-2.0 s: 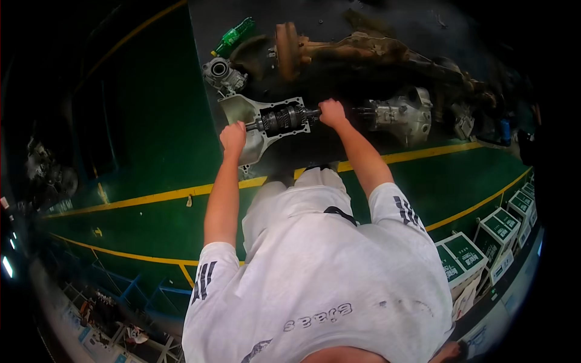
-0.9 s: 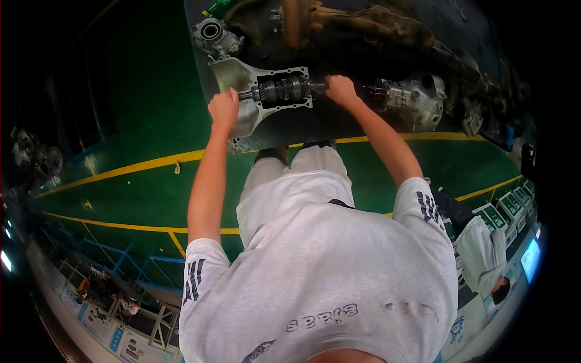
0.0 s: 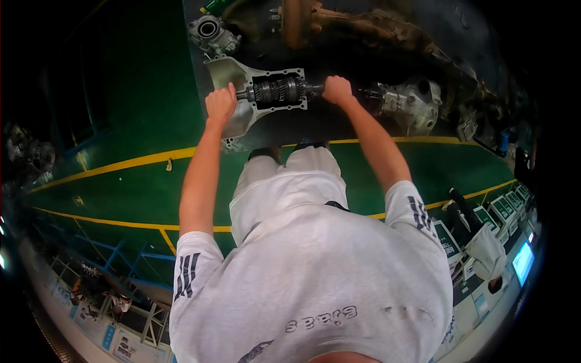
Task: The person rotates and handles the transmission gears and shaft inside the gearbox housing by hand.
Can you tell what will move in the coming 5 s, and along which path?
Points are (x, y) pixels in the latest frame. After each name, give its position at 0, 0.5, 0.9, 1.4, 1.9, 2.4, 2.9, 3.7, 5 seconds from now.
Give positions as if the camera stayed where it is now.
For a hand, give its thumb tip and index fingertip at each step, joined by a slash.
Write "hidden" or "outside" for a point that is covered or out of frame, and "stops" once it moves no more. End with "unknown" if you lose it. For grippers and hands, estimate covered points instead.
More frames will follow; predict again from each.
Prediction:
right hand: (328, 89)/(330, 87) (331, 89)/(331, 86) (328, 88)/(329, 86) (330, 89)/(332, 86) (296, 102)/(291, 74) (326, 94)/(327, 91) (325, 88)/(326, 87) (327, 89)/(330, 88) (304, 100)/(304, 72)

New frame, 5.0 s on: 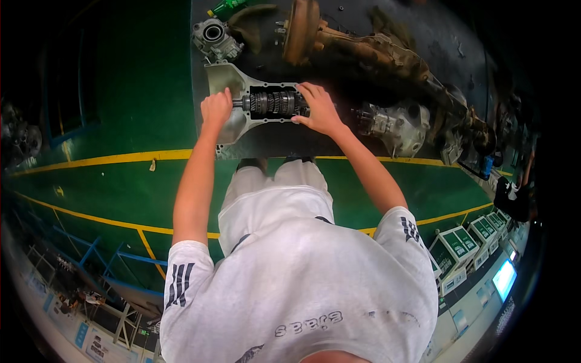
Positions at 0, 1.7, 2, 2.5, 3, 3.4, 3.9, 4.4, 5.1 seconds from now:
left hand: (229, 86)/(222, 101) (230, 86)/(222, 101) (230, 88)/(221, 103) (266, 113)/(265, 89) (225, 96)/(219, 98) (224, 93)/(218, 106) (228, 93)/(222, 105) stops
right hand: (298, 115)/(300, 88) (320, 106)/(322, 106) (319, 106)/(320, 102) (320, 105)/(321, 103) (318, 107)/(321, 105) (319, 105)/(320, 104) (319, 106)/(321, 105) (319, 107)/(322, 107) (306, 109)/(308, 86)

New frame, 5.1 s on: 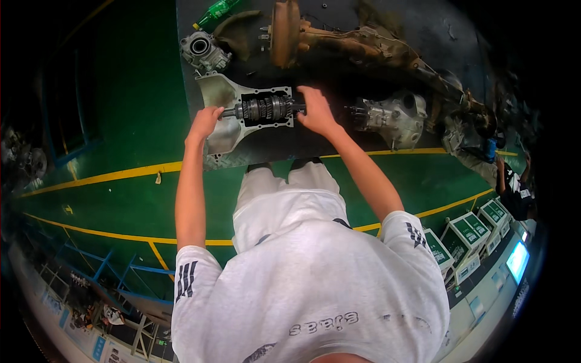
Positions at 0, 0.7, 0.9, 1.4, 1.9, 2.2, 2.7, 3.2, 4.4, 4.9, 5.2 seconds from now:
left hand: (223, 106)/(219, 117) (374, 293)/(396, 281) (382, 347)/(404, 338) (263, 120)/(257, 101) (256, 114)/(260, 93) (230, 103)/(223, 94) (224, 110)/(219, 108) (218, 108)/(218, 107) (222, 115)/(221, 111) stops
right hand: (301, 110)/(301, 87) (273, 115)/(274, 84) (260, 112)/(260, 85) (266, 112)/(264, 89) (283, 110)/(283, 87) (280, 110)/(281, 88) (311, 111)/(310, 93) (311, 102)/(313, 101) (281, 119)/(281, 91) (283, 115)/(281, 90) (273, 116)/(272, 88)

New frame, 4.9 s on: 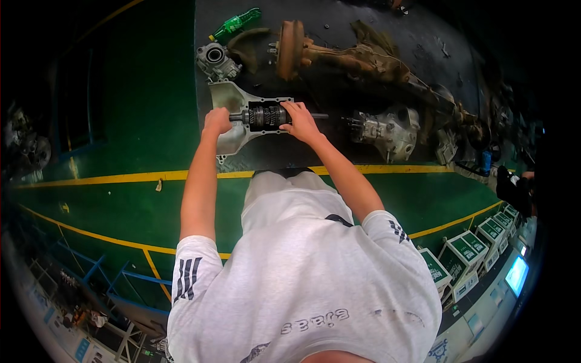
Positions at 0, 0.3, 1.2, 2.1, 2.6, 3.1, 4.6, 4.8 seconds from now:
left hand: (224, 121)/(225, 118) (224, 121)/(225, 118) (225, 120)/(225, 117) (222, 122)/(220, 120) (224, 115)/(222, 113) (224, 110)/(219, 117) (219, 110)/(218, 122) (217, 110)/(217, 122)
right hand: (283, 125)/(283, 101) (275, 124)/(275, 98) (296, 108)/(296, 97) (313, 118)/(314, 110) (320, 106)/(320, 118) (321, 108)/(318, 109) (313, 115)/(311, 115) (293, 129)/(293, 116)

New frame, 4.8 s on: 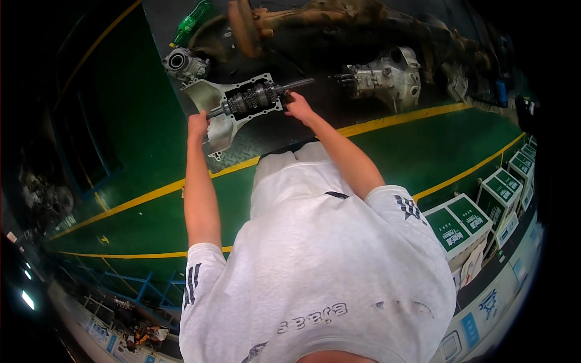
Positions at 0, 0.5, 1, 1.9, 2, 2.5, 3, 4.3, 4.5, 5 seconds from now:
right hand: (286, 103)/(283, 90) (315, 69)/(306, 86) (304, 74)/(304, 79) (307, 75)/(306, 78) (306, 73)/(306, 79) (306, 79)/(314, 76) (298, 84)/(295, 80) (298, 86)/(297, 83) (298, 87)/(298, 83) (304, 102)/(299, 76)

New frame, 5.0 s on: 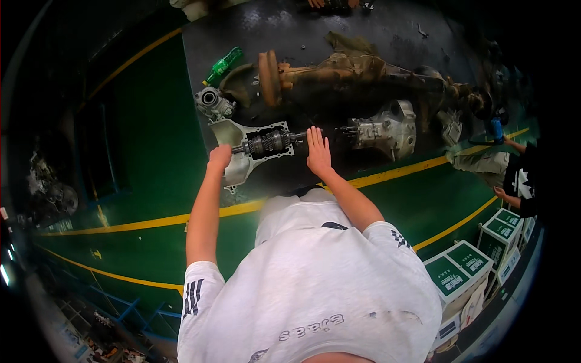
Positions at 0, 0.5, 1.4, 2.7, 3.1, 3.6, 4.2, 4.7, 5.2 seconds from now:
left hand: (228, 152)/(227, 149) (229, 152)/(228, 153) (243, 155)/(229, 138) (264, 155)/(257, 136) (262, 157)/(257, 136) (265, 164)/(259, 136) (262, 158)/(251, 135) (232, 151)/(230, 150) (229, 150)/(228, 150)
right hand: (313, 151)/(310, 127) (312, 148)/(309, 126) (309, 141)/(310, 139) (278, 154)/(278, 131) (281, 154)/(279, 131) (285, 161)/(280, 131) (301, 149)/(301, 126) (315, 147)/(312, 138) (313, 144)/(313, 140)

